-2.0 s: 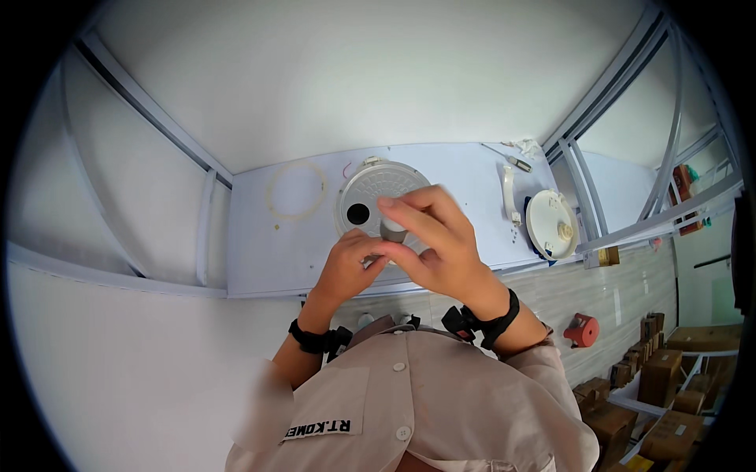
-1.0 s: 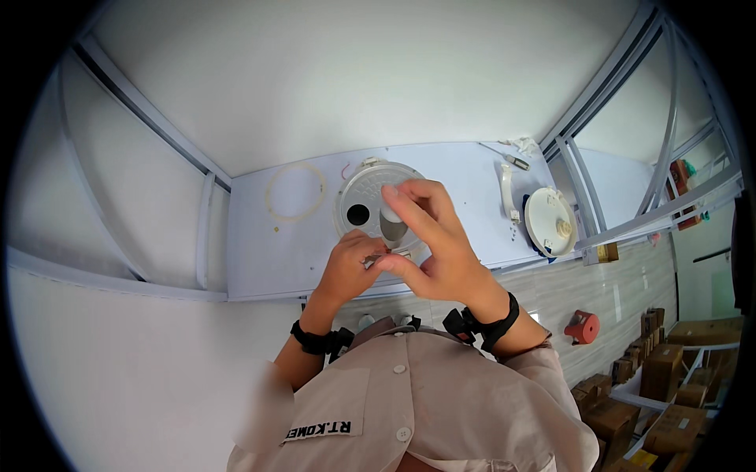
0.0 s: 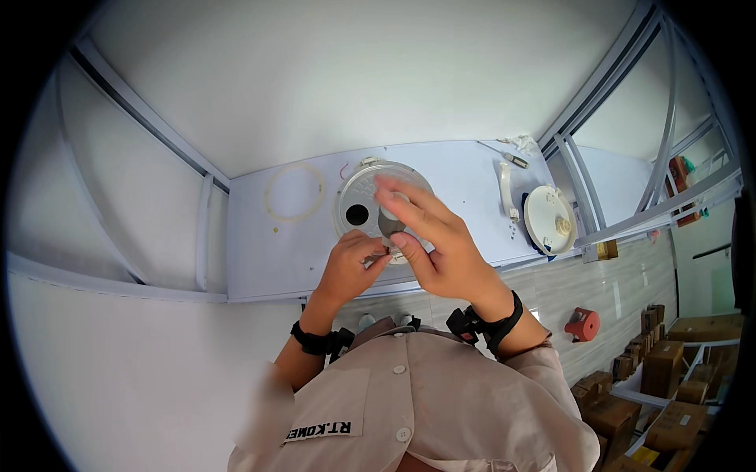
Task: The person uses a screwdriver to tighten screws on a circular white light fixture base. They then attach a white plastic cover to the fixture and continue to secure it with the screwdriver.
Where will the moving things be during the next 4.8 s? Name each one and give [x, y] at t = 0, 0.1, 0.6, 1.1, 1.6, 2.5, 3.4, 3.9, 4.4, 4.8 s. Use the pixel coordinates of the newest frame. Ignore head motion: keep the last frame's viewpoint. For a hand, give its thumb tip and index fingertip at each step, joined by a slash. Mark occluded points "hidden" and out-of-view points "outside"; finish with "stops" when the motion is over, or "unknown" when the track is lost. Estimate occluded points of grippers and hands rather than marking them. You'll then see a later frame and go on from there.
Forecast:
gray-handled screwdriver: [391, 225] [387, 230] [386, 236] [393, 224] [396, 219] [386, 225] [392, 216] [416, 215] [424, 223] [431, 236]
right hand: [383, 240]/[374, 195] [384, 245]/[372, 205] [384, 253]/[369, 209] [393, 235]/[386, 191] [390, 231]/[392, 187] [383, 242]/[377, 193] [383, 241]/[391, 175] [398, 239]/[418, 173] [402, 245]/[430, 180] [408, 255]/[446, 194]

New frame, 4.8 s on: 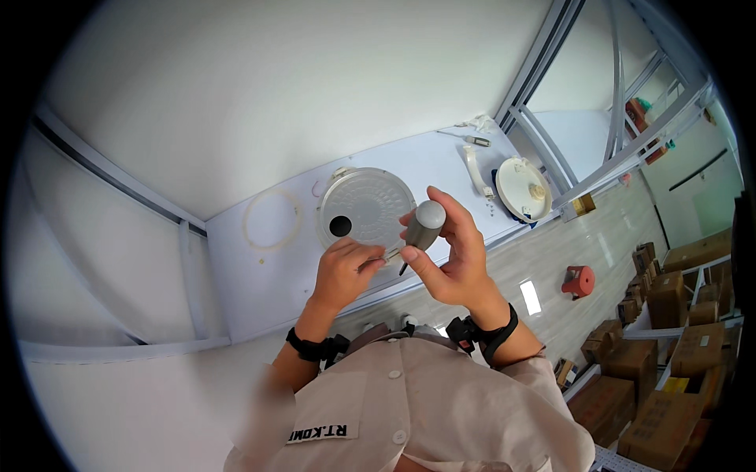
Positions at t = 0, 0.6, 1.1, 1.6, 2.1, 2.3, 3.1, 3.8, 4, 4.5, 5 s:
gray-handled screwdriver: [422, 229] [358, 284] [437, 247] [514, 189] [518, 190] [518, 190] [501, 199] [479, 194] [482, 191] [485, 179] [485, 179]
left hand: [381, 262]/[380, 252] [355, 263]/[356, 251] [393, 263]/[397, 254] [448, 232]/[453, 222] [457, 231]/[452, 201] [457, 233]/[452, 208] [453, 234]/[445, 223] [436, 229]/[427, 219] [438, 226]/[427, 215] [451, 229]/[444, 217] [458, 225]/[452, 216]
right hand: [403, 253]/[427, 187] [401, 269]/[430, 210] [438, 253]/[470, 228] [469, 215]/[487, 210] [456, 224]/[463, 209] [455, 231]/[459, 213] [456, 244]/[451, 231] [531, 203]/[531, 197] [533, 212]/[539, 204] [530, 215]/[541, 205] [540, 213]/[541, 199]

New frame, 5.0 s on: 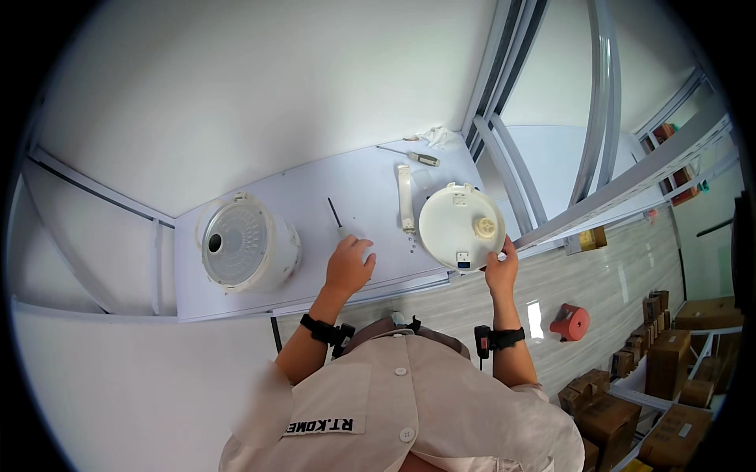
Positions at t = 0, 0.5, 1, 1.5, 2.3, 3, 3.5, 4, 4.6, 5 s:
round white plastic lid: [462, 228] [431, 261] [406, 253] [379, 252] [356, 272] [357, 290] [357, 284] [363, 279] [360, 266] [349, 264]
small cream valve cap: [484, 227] [445, 242] [408, 240] [380, 220] [346, 245] [346, 265] [356, 268] [360, 261] [380, 242] [375, 240]
left hand: [372, 256]/[369, 245] [391, 252]/[371, 208] [365, 252]/[349, 233] [342, 260]/[332, 260] [329, 303]/[306, 257] [330, 297]/[340, 260] [345, 304]/[349, 252] [347, 294]/[350, 248] [331, 286]/[337, 242] [321, 284]/[327, 240]
right hand: [492, 252]/[500, 234] [473, 256]/[464, 237] [481, 226]/[441, 224] [429, 249]/[424, 205] [405, 250]/[382, 223] [385, 262]/[368, 238] [359, 284]/[372, 252] [365, 274]/[370, 250] [387, 259]/[382, 226] [385, 255]/[378, 225]

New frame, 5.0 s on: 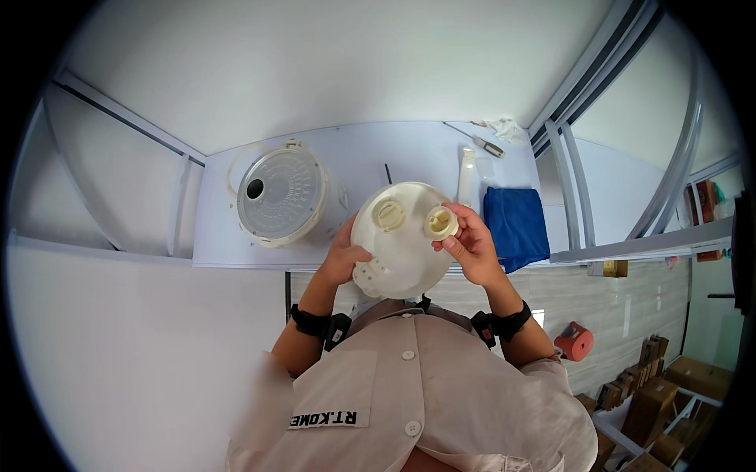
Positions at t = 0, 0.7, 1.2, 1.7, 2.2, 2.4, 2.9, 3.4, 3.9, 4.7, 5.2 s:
small cream valve cap: [442, 223] [409, 217] [412, 220] [417, 219] [411, 220] [408, 220] [407, 220] [411, 221] [418, 220] [409, 213] [416, 215]
left hand: [367, 256]/[380, 209] [383, 256]/[391, 199] [386, 256]/[397, 207] [389, 256]/[403, 208] [390, 260]/[399, 206] [390, 261]/[398, 204] [390, 259]/[399, 202] [394, 261]/[403, 204] [396, 262]/[405, 201] [397, 255]/[399, 195] [401, 260]/[405, 194]
right hand: [443, 239]/[441, 206] [407, 235]/[413, 197] [410, 237]/[411, 206] [416, 237]/[419, 208] [412, 237]/[412, 208] [410, 237]/[409, 208] [417, 235]/[406, 215] [413, 237]/[413, 210] [408, 229]/[422, 205] [403, 226]/[410, 203] [406, 220]/[420, 206]

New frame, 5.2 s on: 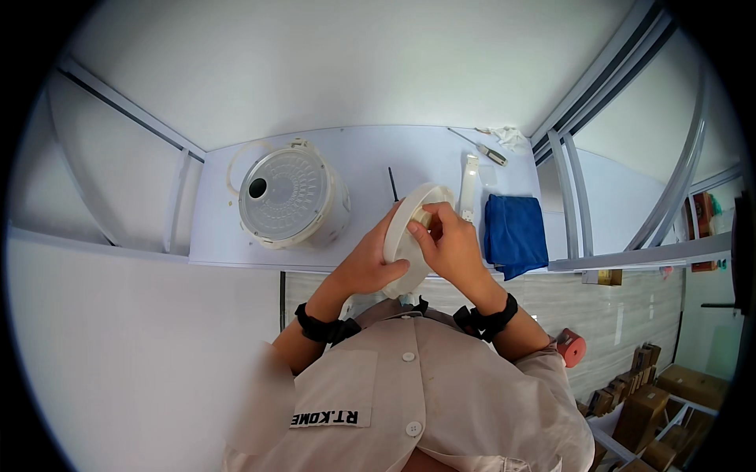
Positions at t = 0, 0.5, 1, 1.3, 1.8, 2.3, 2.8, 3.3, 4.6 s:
round white plastic lid: [415, 241] [413, 241] [399, 227] [401, 227] [410, 234] [461, 194] [424, 221] [417, 214] [390, 228]
small cream valve cap: [421, 221] [420, 220] [381, 204] [382, 203] [394, 215] [451, 177] hidden hidden hidden
left hand: [404, 266]/[411, 199] [405, 264]/[406, 202] [358, 245]/[361, 200] [360, 246]/[363, 200] [377, 262]/[380, 204] [379, 214]/[383, 195] [391, 221]/[398, 198] [386, 222]/[370, 184] [368, 236]/[335, 200]
right hand: [410, 226]/[425, 212] [410, 225]/[423, 211] [465, 221]/[471, 209] [456, 234]/[465, 217] [445, 242]/[452, 224] [481, 232]/[490, 216] [466, 242]/[476, 231] [459, 243]/[467, 229] [453, 222]/[474, 202]

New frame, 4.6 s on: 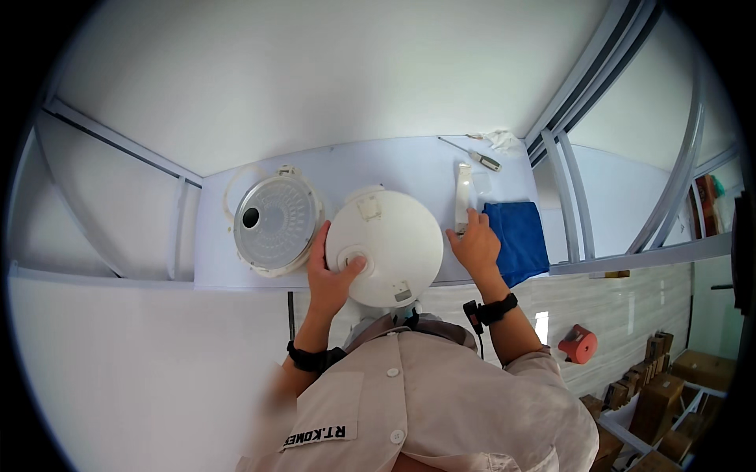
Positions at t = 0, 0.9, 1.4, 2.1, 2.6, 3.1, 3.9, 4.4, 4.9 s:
round white plastic lid: [384, 248] [388, 242] [412, 236] [370, 301] [351, 307] [352, 306] [358, 315] [360, 322] [368, 328]
curved white plastic handle: [463, 196] [459, 183] [433, 234] [415, 280] [416, 309] [424, 327] [407, 320] [393, 320] [395, 325]
left hand: [362, 257]/[327, 223] [365, 252]/[333, 215] [386, 246]/[352, 204] [347, 306]/[329, 259] [329, 307]/[321, 290] [333, 308]/[322, 289] [341, 318]/[328, 298] [342, 323]/[331, 300] [346, 337]/[335, 314]
right hand: [450, 234]/[469, 211] [501, 219]/[493, 204] [481, 282]/[471, 268] [407, 333]/[422, 304] [379, 344]/[395, 328] [376, 358]/[399, 345] [371, 360]/[396, 347] [364, 366]/[388, 348] [369, 366]/[390, 361]

